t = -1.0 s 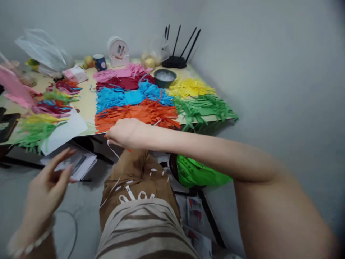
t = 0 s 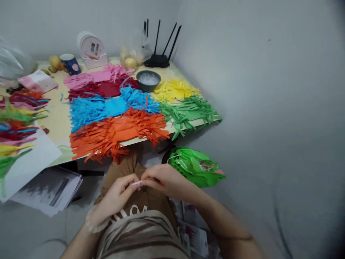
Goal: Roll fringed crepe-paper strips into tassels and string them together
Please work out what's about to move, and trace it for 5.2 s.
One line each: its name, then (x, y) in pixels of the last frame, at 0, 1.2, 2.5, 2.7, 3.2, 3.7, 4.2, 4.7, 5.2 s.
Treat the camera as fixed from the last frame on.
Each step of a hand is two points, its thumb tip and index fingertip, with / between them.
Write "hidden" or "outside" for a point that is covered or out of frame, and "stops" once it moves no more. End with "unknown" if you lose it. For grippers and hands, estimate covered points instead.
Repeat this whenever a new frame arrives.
thin white ribbon string: (137, 183) (138, 157) (127, 164) (123, 167) (116, 172) (108, 180) (74, 163) (64, 157) (54, 155)
bunch of multicolored paper tassels: (13, 146) (13, 146) (13, 146) (13, 146) (13, 146) outside (7, 151) (3, 148) outside
left hand: (136, 183)/(135, 189) (135, 158)/(137, 165) (122, 168)/(121, 179) (121, 167)/(122, 175) (114, 172)/(117, 178) (20, 167)/(21, 160) (24, 154)/(29, 145) (20, 151)/(28, 145) outside/(1, 146)
right hand: (143, 183)/(143, 187) (174, 129)/(173, 129) (129, 156)/(131, 161) (122, 164)/(127, 169) (117, 169)/(119, 173) (110, 167)/(114, 171) (71, 165)/(75, 169) (33, 139)/(38, 136) (23, 135)/(28, 132)

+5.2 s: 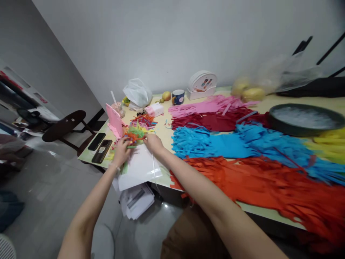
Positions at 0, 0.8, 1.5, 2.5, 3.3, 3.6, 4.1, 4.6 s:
thin white ribbon string: (153, 164) (212, 213) (278, 244) outside (270, 241) (268, 240) (269, 243) (270, 247)
bunch of multicolored paper tassels: (127, 141) outside outside outside outside outside outside outside
left hand: (130, 146)/(132, 144) (226, 238)/(213, 223) (270, 240)/(253, 233) (269, 255)/(266, 257) (255, 233)/(247, 234) (252, 232)/(244, 233) (247, 231)/(242, 230) (249, 232)/(242, 237)
right hand: (143, 140)/(144, 139) (231, 224)/(213, 213) (295, 256)/(281, 246) outside (282, 253)/(269, 250) (279, 252)/(268, 252) (279, 253)/(269, 255) (279, 252)/(272, 257)

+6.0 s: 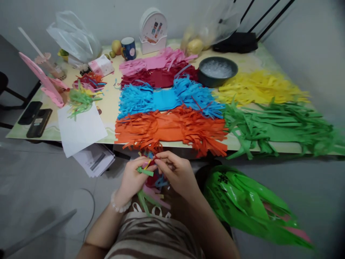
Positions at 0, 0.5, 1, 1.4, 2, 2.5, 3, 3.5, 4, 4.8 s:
thin white ribbon string: hidden (156, 164) (155, 164) (177, 165) (167, 160) (159, 156) (153, 161) (153, 158) (151, 159) hidden
bunch of multicolored paper tassels: (151, 180) (148, 174) (148, 179) (152, 179) (151, 188) (152, 183) (149, 184) (149, 183) (147, 188) (149, 191)
left hand: (159, 166)/(157, 172) (148, 158)/(150, 153) (154, 167)/(152, 169) (153, 165)/(152, 167) (155, 177)/(157, 172) (158, 164)/(154, 168) (148, 160)/(148, 163) (148, 159)/(151, 162) (145, 159)/(146, 160) (159, 169)/(150, 169)
right hand: (157, 161)/(154, 161) (161, 164)/(155, 162) (155, 163)/(153, 161) (177, 154)/(173, 153) (150, 166)/(150, 169) (161, 157)/(158, 157) (157, 163)/(153, 164) (157, 159)/(153, 161) (156, 161)/(151, 163) (152, 170)/(152, 167)

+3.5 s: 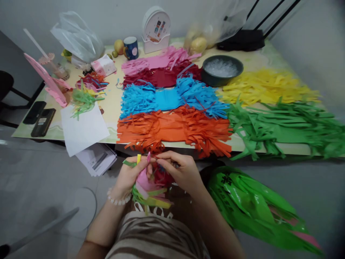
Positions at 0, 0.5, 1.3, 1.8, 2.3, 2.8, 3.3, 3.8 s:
thin white ribbon string: (155, 158) (153, 159) hidden hidden hidden (157, 161) (171, 159) (160, 161)
bunch of multicolored paper tassels: (150, 183) (149, 188) (150, 191) (154, 181) (154, 181) (151, 178) (156, 178) (154, 180)
left hand: (150, 159)/(153, 162) (147, 159)/(147, 160) (161, 169)/(152, 169) (154, 164)/(155, 174) (154, 168)/(154, 172) (152, 161)/(152, 158) (157, 167)/(161, 166) (157, 168)/(159, 167)
right hand: (159, 159)/(155, 161) (158, 161)/(153, 163) (154, 170)/(154, 167) (160, 163)/(157, 163) (164, 158)/(161, 160) (158, 163)/(156, 164) (172, 156)/(170, 159) (158, 160)/(156, 165)

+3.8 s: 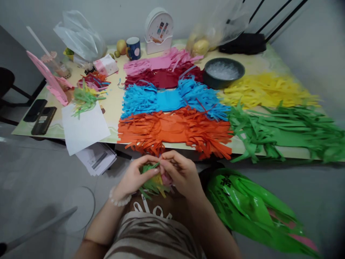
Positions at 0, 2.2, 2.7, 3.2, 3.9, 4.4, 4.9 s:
thin white ribbon string: (161, 161) hidden hidden hidden (165, 154) (164, 162) hidden
bunch of multicolored paper tassels: (155, 180) hidden hidden hidden (164, 210) (162, 195) (165, 188)
bunch of multicolored paper tassels: (90, 91) (83, 80) (79, 81) (18, 78) (153, 199) (147, 183) (153, 177)
left hand: (158, 169)/(160, 168) (99, 89)/(105, 87) (101, 83)/(98, 79) (48, 72)/(55, 73) (164, 163)/(159, 158) (156, 157)/(151, 154) (162, 164)/(165, 168)

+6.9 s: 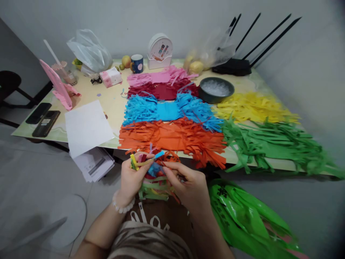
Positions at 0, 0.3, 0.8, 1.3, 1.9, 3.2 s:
left hand: (153, 161)/(154, 157) (153, 161)/(154, 159) (153, 161)/(154, 159) (160, 171)/(160, 168) (162, 168)/(160, 170) (158, 171)/(161, 169)

